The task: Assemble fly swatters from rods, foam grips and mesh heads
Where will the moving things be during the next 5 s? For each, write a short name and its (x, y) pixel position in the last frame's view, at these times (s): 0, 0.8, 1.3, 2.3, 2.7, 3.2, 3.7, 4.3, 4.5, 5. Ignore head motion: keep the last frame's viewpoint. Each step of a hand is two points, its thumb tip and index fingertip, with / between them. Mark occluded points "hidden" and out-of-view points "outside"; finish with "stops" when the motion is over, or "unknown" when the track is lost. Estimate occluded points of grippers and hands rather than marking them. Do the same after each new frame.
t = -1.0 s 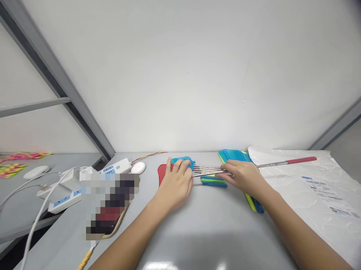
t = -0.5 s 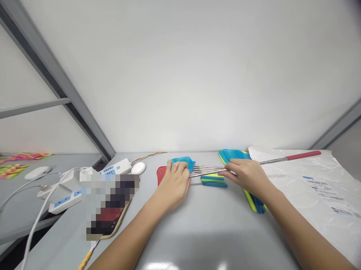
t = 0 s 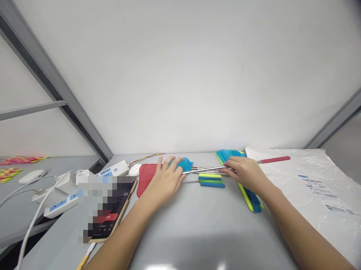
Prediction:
red fly swatter: (214, 169) (220, 171) (218, 178) (225, 173) (211, 169) (207, 167) (210, 178) (191, 162) (188, 165) (189, 166)
left hand: (183, 175)/(180, 176) (185, 176)/(189, 178) (196, 180)/(195, 181) (179, 163)/(174, 166) (170, 157)/(167, 159) (165, 156)/(161, 159) (185, 164)/(181, 168) (153, 149)/(160, 151) (144, 149)/(163, 147) (152, 150)/(164, 144)
right hand: (222, 168)/(228, 169) (218, 172)/(226, 175) (208, 180)/(216, 183) (215, 173)/(222, 177) (218, 169)/(220, 171) (223, 166)/(226, 169) (207, 181)/(213, 182) (214, 169)/(209, 167) (212, 172)/(209, 171) (213, 173)/(210, 171)

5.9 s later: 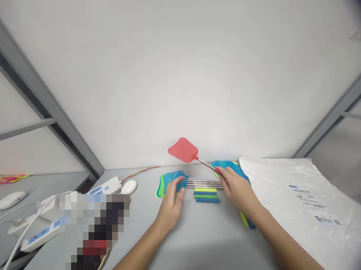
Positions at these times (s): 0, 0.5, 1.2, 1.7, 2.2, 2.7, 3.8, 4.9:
red fly swatter: (201, 160) (243, 169) (237, 180) (240, 186) stops
blue mesh swatter head: (174, 180) (174, 180) (174, 180) (178, 178) (174, 181) (183, 180) (190, 212) (178, 220)
metal telescopic rod: hidden hidden hidden hidden hidden hidden (200, 180) (190, 198)
left hand: (184, 189)/(185, 178) (189, 197)/(193, 186) (188, 198)/(192, 188) (178, 187)/(173, 172) (180, 189)/(177, 177) (179, 194)/(188, 179) (199, 228)/(199, 209) (188, 196)/(189, 201)
right hand: (223, 177)/(215, 169) (265, 193)/(258, 185) (246, 200)/(243, 189) (243, 202)/(245, 192) (235, 207)/(235, 203) (235, 210)/(232, 194) (203, 178)/(204, 178) (195, 206)/(189, 198)

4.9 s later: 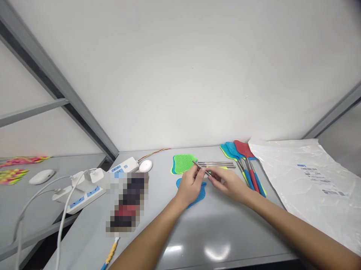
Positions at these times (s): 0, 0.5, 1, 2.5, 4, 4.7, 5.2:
metal telescopic rod: (205, 172) (189, 170) (191, 168) (189, 171) (209, 166) (200, 165) (200, 175)
blue foam grip: hidden (215, 178) (217, 181) (215, 187) (219, 180) (217, 183) (211, 190)
left hand: (205, 170)/(205, 175) (179, 157)/(179, 166) (179, 158)/(182, 168) (176, 161)/(183, 163) (204, 170)/(207, 166) (208, 171)/(209, 172) (192, 161)/(198, 166)
right hand: (210, 179)/(204, 173) (222, 176)/(220, 177) (219, 183)/(221, 181) (213, 189)/(214, 193) (216, 181)/(216, 188) (215, 187)/(216, 191) (213, 197)/(220, 200)

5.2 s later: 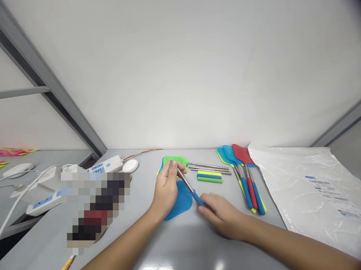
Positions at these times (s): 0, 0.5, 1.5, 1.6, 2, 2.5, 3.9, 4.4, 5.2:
metal telescopic rod: (186, 181) (193, 183) hidden hidden hidden hidden (182, 185) (184, 182) (187, 183)
blue foam grip: (199, 200) (200, 192) hidden hidden hidden hidden (197, 195) (199, 190) (202, 190)
left hand: (175, 163)/(183, 169) (190, 177)/(200, 179) (216, 149)/(216, 170) (217, 151)/(217, 172) (216, 158)/(216, 178) (215, 161)/(214, 181) (169, 169)/(170, 173) (172, 166)/(175, 173) (172, 165)/(175, 172)
right hand: (199, 209)/(207, 213) (198, 196)/(197, 198) (203, 192)/(201, 196) (203, 192)/(201, 196) (204, 193)/(197, 190) (204, 194)/(197, 193) (208, 206)/(219, 216) (215, 199)/(210, 208) (211, 202)/(214, 206)

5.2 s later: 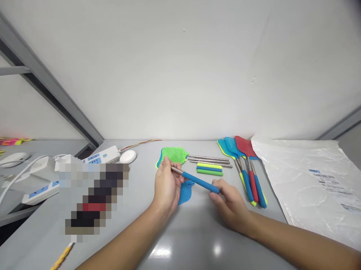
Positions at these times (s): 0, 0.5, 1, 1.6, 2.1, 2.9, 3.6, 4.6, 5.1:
blue mesh swatter head: (184, 192) (184, 192) (184, 192) (184, 192) (184, 192) (184, 192) (184, 192) (183, 188) (182, 185)
metal telescopic rod: (186, 175) (190, 173) (204, 176) (196, 179) (196, 190) (195, 215) (217, 219) (218, 181) (224, 175)
blue foam grip: (201, 183) (207, 180) (222, 172) (205, 181) (200, 195) (202, 212) (223, 219) (236, 183) (246, 179)
left hand: (170, 157)/(173, 164) (173, 157)/(179, 165) (201, 180)/(191, 184) (186, 181)/(191, 184) (191, 195)/(190, 197) (196, 218)/(183, 236) (208, 223)/(200, 222) (199, 199)/(196, 172) (200, 192)/(202, 179)
right hand: (211, 195)/(213, 199) (213, 188)/(217, 195) (227, 167)/(218, 175) (204, 186)/(200, 179) (200, 196)/(202, 202) (205, 219)/(212, 208) (225, 219)/(241, 238) (234, 185)/(230, 181) (238, 180)/(238, 178)

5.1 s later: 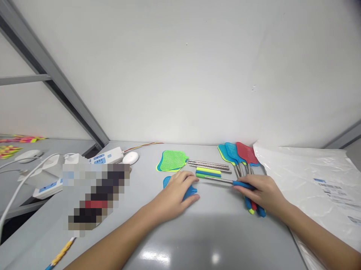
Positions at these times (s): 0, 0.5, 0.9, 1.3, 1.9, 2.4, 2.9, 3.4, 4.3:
blue mesh swatter head: (180, 187) (182, 195) (185, 194) (176, 186) (184, 195) (181, 203) stops
metal telescopic rod: (223, 181) (222, 166) (216, 172) (211, 194) (215, 183) (217, 186) (222, 187) (220, 184) (220, 184)
blue foam grip: (245, 185) (243, 176) (240, 180) (235, 192) (237, 181) (237, 180) (243, 179) stops
left hand: (197, 196)/(201, 183) (191, 181)/(193, 176) (197, 188)/(196, 166) (206, 195)/(207, 196) (193, 180)/(194, 179) (199, 204)/(196, 189) (202, 211)/(193, 196) (202, 200)/(191, 189) (202, 196)/(192, 188)
right hand: (237, 186)/(237, 184) (245, 179)/(240, 171) (247, 185)/(243, 178) (243, 191)/(244, 189) (254, 179)/(261, 183) (253, 174)/(257, 179) stops

